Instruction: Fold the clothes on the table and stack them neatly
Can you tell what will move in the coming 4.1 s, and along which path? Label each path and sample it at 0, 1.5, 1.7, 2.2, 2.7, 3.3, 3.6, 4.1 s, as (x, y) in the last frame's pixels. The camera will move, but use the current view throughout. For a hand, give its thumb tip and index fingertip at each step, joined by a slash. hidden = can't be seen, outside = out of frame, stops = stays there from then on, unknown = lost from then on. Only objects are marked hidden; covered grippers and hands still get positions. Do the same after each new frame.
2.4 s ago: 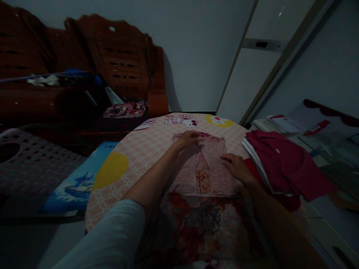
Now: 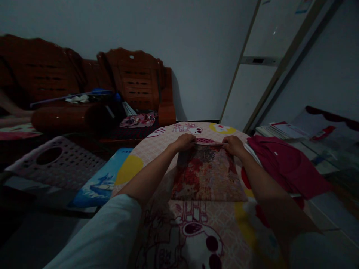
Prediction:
pink floral shirt: (208, 172) (204, 166) (204, 166) (204, 166) (205, 167) (206, 167) (206, 162) (209, 172)
left hand: (192, 144)/(194, 144) (195, 151)/(196, 144) (183, 144)/(185, 140) (182, 144)/(181, 139) (182, 143)/(180, 140) (187, 143)/(185, 139) (188, 143)/(189, 141) (182, 170)/(189, 169)
right hand: (224, 146)/(222, 144) (216, 150)/(216, 146) (220, 149)/(218, 146) (226, 148)/(225, 147) unknown

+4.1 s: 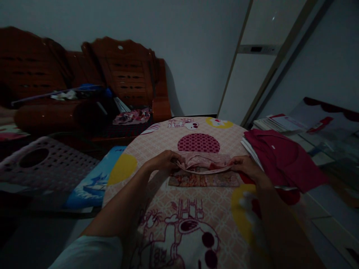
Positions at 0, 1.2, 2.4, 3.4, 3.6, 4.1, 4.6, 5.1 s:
left hand: (177, 168)/(185, 166) (202, 176)/(208, 176) (199, 175)/(204, 164) (180, 154)/(183, 152) (179, 155)/(180, 155) (179, 157)/(179, 156) (181, 154)/(177, 156) (182, 152)/(176, 156)
right hand: (230, 169)/(229, 166) (222, 163)/(222, 168) (209, 169)/(205, 160) (222, 160)/(217, 154) (231, 157)/(228, 154) (225, 160)/(227, 160) (228, 157)/(231, 158) (228, 155)/(230, 157)

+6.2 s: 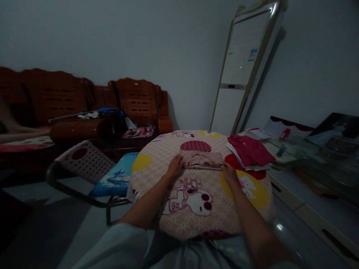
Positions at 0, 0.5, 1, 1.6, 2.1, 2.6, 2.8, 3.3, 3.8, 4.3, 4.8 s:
left hand: (183, 161)/(183, 157) (184, 164)/(183, 157) (186, 166)/(184, 158) (185, 166)/(184, 159) (185, 165)/(184, 159) (185, 165)/(185, 160) (183, 162)/(184, 155) (193, 170)/(196, 162) (194, 166)/(195, 163) (197, 160)/(198, 158) (196, 161)/(197, 160)
right hand: (222, 166)/(221, 162) (222, 167)/(222, 162) (222, 168)/(222, 163) (223, 168)/(222, 162) (223, 169)/(222, 163) (223, 169)/(222, 163) (221, 168)/(221, 161) (213, 171)/(213, 162) (215, 171)/(212, 164) (215, 172)/(213, 164) (247, 149)/(248, 149)

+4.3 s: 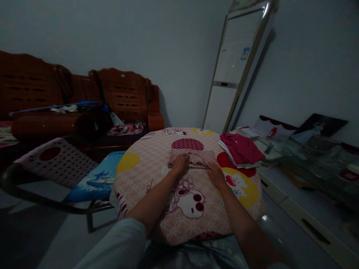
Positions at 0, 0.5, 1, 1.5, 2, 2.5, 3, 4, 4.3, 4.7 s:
pink floral shirt: (194, 158) (194, 158) (194, 159) (186, 149) (182, 156) (180, 160) (173, 146) (170, 166) (172, 167) (137, 157)
magenta shirt: (241, 149) (238, 147) (238, 146) (210, 154) (209, 159) (207, 160) (207, 144) (152, 151) (154, 155) (151, 151)
left hand: (189, 159)/(190, 157) (188, 160)/(189, 159) (186, 156)/(187, 157) (188, 123)/(192, 114) unknown
right hand: (208, 171)/(205, 163) (239, 147)/(240, 147) (246, 148)/(246, 147) (225, 135)/(225, 134) (218, 149)/(219, 151) (213, 152)/(215, 153) (217, 131)/(217, 129) (202, 163)/(201, 162) stops

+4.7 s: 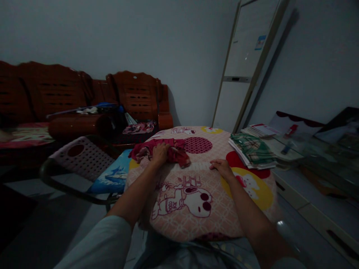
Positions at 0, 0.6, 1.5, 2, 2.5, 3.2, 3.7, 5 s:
green plaid garment: (252, 149) (252, 149) (246, 144) (222, 145) (225, 149) (217, 152) (215, 159) (202, 152)
left hand: (164, 152)/(169, 146) (181, 153)/(183, 149) (178, 149)/(177, 143) (197, 158)/(199, 158) (196, 159)/(199, 159) (206, 163)/(206, 165) (205, 166)/(208, 163) (184, 134)/(185, 135)
right hand: (212, 164)/(210, 163) (214, 163)/(211, 163) (256, 152)/(256, 153) (230, 154)/(227, 155) (238, 163)/(238, 164) (206, 165)/(202, 166) (214, 161)/(213, 159) (230, 156)/(229, 157)

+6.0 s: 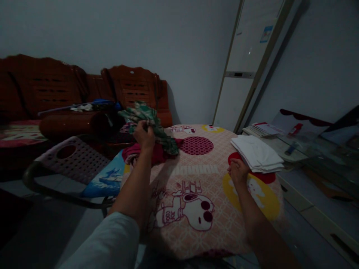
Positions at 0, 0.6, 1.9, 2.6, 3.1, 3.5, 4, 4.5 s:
green plaid garment: (150, 126) (161, 142) (172, 145) (172, 145) (172, 145) (172, 145) hidden hidden
white shirt with dark print: (257, 152) (256, 151) (171, 130) (139, 148) (141, 147) (143, 147) (143, 147) hidden
white shirt: hidden hidden (256, 152) (256, 152) (255, 152) (224, 146) (195, 142) (154, 148)
left hand: (149, 127)/(149, 124) (166, 151)/(162, 154) (155, 112)/(156, 106) (165, 139)/(166, 138) (163, 146)/(164, 145) (202, 159)/(202, 139) (179, 130)/(182, 130) (153, 143)/(154, 139)
right hand: (232, 162)/(230, 161) (263, 159)/(263, 157) (224, 162)/(222, 166) (242, 158)/(240, 159) (262, 163)/(262, 162) (239, 156)/(236, 154) (232, 157)/(231, 160) (232, 159)/(231, 163)

